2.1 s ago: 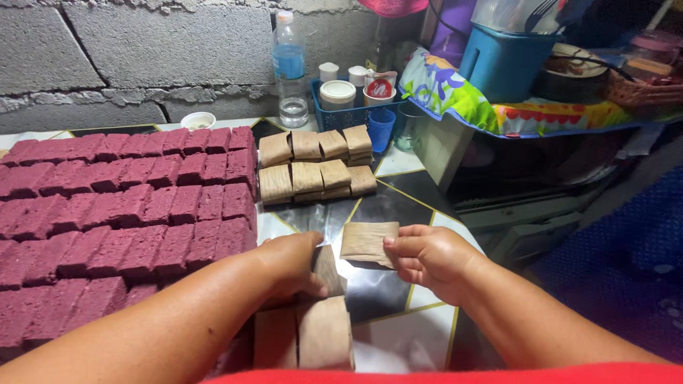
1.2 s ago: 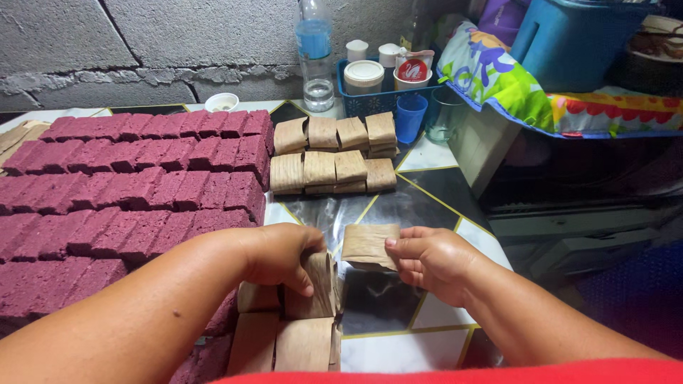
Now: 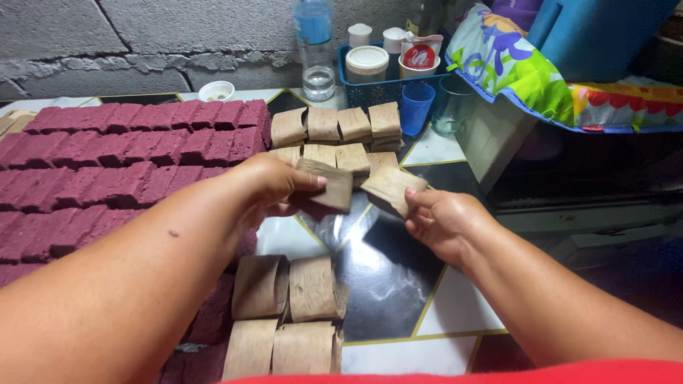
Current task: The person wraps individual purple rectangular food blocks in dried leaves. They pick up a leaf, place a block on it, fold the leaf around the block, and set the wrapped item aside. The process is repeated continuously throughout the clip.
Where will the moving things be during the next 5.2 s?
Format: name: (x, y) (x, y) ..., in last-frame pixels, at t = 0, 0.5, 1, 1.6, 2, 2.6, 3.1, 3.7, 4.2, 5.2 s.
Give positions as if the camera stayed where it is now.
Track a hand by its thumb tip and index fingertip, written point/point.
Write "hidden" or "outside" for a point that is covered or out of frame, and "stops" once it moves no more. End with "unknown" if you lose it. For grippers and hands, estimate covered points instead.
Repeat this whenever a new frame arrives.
pale leaf-wrapped block: (393, 188) (398, 169) (392, 162) (385, 158) stops
dark leaf-wrapped block: (327, 186) (342, 159) (348, 153) stops
tan leaf-wrapped bundle: (314, 287) (314, 287) (314, 287) (314, 287) (314, 287) (314, 287) (314, 287) (327, 299) (335, 278) (367, 193)
left hand: (325, 182)/(319, 183) (341, 161)/(336, 168) (353, 154)/(346, 169) (348, 159)/(335, 163) (346, 164)/(344, 148) (327, 190)/(324, 181) (310, 285)/(307, 227) (314, 320)/(318, 258) (324, 293)/(318, 212) (358, 182)/(364, 184)
right hand: (409, 191)/(409, 196) (407, 175)/(406, 179) (397, 165)/(394, 167) (387, 166)/(386, 169) (396, 160)/(400, 164) (363, 184)/(369, 180) (309, 273)/(315, 267) (315, 276)/(326, 273) (336, 260)/(336, 262) (382, 189)/(374, 187)

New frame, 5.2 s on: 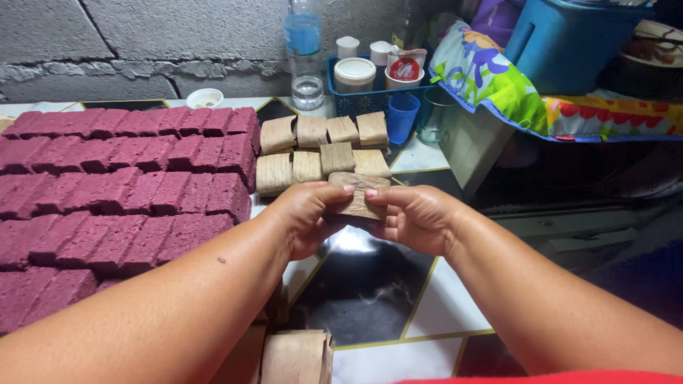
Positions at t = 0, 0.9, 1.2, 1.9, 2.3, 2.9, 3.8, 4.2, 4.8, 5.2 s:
tan leaf-wrapped bundle: (357, 197) (403, 167) (394, 162) stops
tan leaf-wrapped block: (256, 295) (256, 295) (256, 295) (256, 295) (256, 295) (256, 295) (258, 293) (282, 215) (332, 197) (372, 169)
left hand: (348, 186)/(353, 188) (356, 202)/(334, 157) (356, 205)/(335, 160) (354, 209)/(334, 163) (306, 196)/(302, 169) (251, 272)/(238, 231) (237, 315)/(217, 253) (265, 238)/(248, 246) (318, 191)/(323, 195) (343, 185)/(327, 172)
right hand: (371, 193)/(364, 191) (411, 161)/(408, 166) (396, 158)/(400, 164) (395, 161)/(410, 177) (376, 166)/(387, 160) (243, 273)/(261, 273) (248, 279)/(254, 280) (293, 204)/(293, 218) (344, 180)/(337, 188) (384, 157)/(382, 167)

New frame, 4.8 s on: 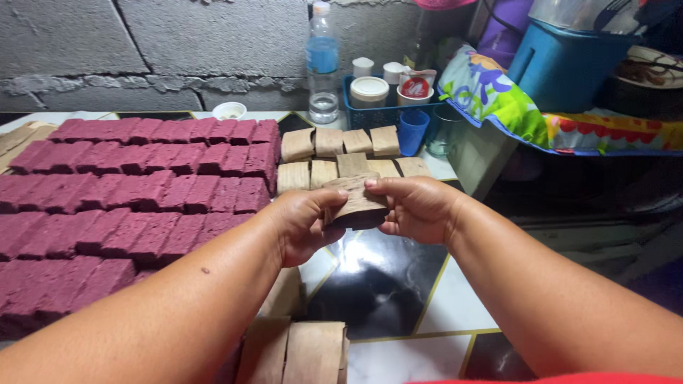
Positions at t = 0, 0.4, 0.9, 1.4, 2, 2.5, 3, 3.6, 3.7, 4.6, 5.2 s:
tan leaf-wrapped block: (355, 198) (389, 176) (383, 161) (377, 158) (382, 161) (385, 157) (413, 158) (409, 165) stops
left hand: (342, 192)/(346, 197) (363, 189)/(347, 178) (373, 207)/(353, 180) (371, 205)/(352, 180) (374, 151)/(370, 139) (383, 141)/(379, 140) (386, 164)/(382, 143) (381, 205)/(388, 171) (381, 207)/(388, 171) (327, 189)/(334, 177) (272, 246)/(272, 230)
right hand: (369, 182)/(361, 190) (401, 165)/(398, 174) (391, 152)/(391, 159) (376, 152)/(378, 169) (385, 163)/(389, 174) (390, 156)/(390, 157) (416, 157)/(416, 162) (408, 164)/(411, 170) (407, 164)/(409, 172) (367, 179)/(380, 167) (274, 289)/(274, 273)

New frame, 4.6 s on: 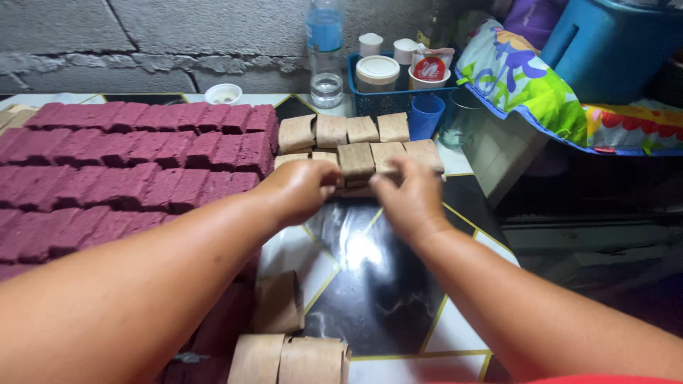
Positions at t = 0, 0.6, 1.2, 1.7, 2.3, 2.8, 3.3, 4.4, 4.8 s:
beige leaf-wrapped block: (277, 303) (277, 303) (293, 292) (306, 236) (322, 229) (311, 182) (320, 167) stops
left hand: (330, 189)/(339, 175) (266, 259)/(266, 240) (269, 285)/(251, 264) (294, 250)/(281, 240) (323, 249)/(314, 220) (310, 181)/(305, 190) (316, 159)/(307, 170) (306, 222)/(299, 211) (270, 313)/(258, 289)
right hand: (375, 179)/(390, 164) (270, 301)/(271, 282) (300, 274)/(299, 266) (318, 221)/(314, 211) (327, 209)/(321, 203) (369, 194)/(366, 189) (377, 214)/(373, 212) (305, 275)/(304, 272) (260, 342)/(272, 335)

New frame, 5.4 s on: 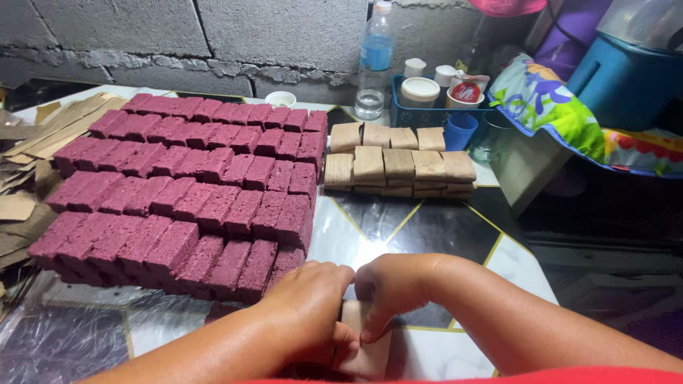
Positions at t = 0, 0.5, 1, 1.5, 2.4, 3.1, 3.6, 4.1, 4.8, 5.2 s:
light tan leaf-wrapped block: (366, 339) (382, 273) (370, 215) (343, 168) (345, 156) stops
brown leaf-wrapped bundle: hidden (354, 333) (354, 333) (354, 333) (354, 333) (354, 333) (354, 333) (354, 333) (379, 340) (388, 329)
left hand: (348, 343)/(344, 287) (372, 276)/(338, 245) (364, 215)/(367, 221) (338, 173)/(346, 177) (340, 157)/(341, 177) (338, 168)/(344, 176) (376, 216)/(375, 213) (365, 329)/(356, 267) (367, 324)/(379, 269) (369, 325)/(388, 261)
right hand: (372, 342)/(375, 311) (394, 258)/(384, 249) (389, 202)/(386, 198) (398, 171)/(395, 171) (421, 201)/(419, 205) (421, 203)/(417, 206) (392, 233)/(387, 232) (362, 306)/(364, 299) (375, 315)/(379, 315) (378, 306)/(373, 304)

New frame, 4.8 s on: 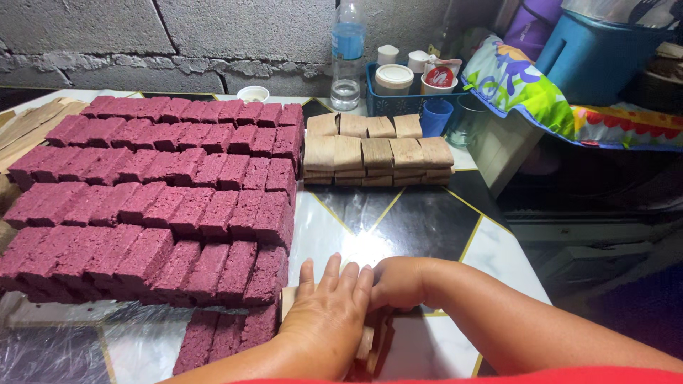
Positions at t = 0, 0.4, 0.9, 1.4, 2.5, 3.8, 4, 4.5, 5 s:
brown leaf-wrapped bundle: (369, 334) (377, 322) (389, 272) (365, 216) (352, 224) (317, 196) stops
tan leaf-wrapped block: (288, 302) (288, 302) (288, 302) (288, 302) (288, 302) (288, 302) (288, 302) (312, 323) (329, 276)
left hand: (353, 320)/(362, 263) (356, 321)/(370, 255) (372, 354)/(352, 246) (353, 208)/(358, 221) (344, 208)/(349, 218) (285, 292)/(278, 254) (291, 304)/(278, 256) (275, 275)/(272, 250) (314, 265)/(286, 245)
right hand: (361, 310)/(366, 309) (363, 301)/(359, 300) (402, 253)/(400, 258) (389, 206)/(381, 208) (367, 220)/(361, 217) (321, 196)/(328, 206) (323, 199)/(337, 210) (306, 327)/(298, 293) (327, 267)/(315, 257)

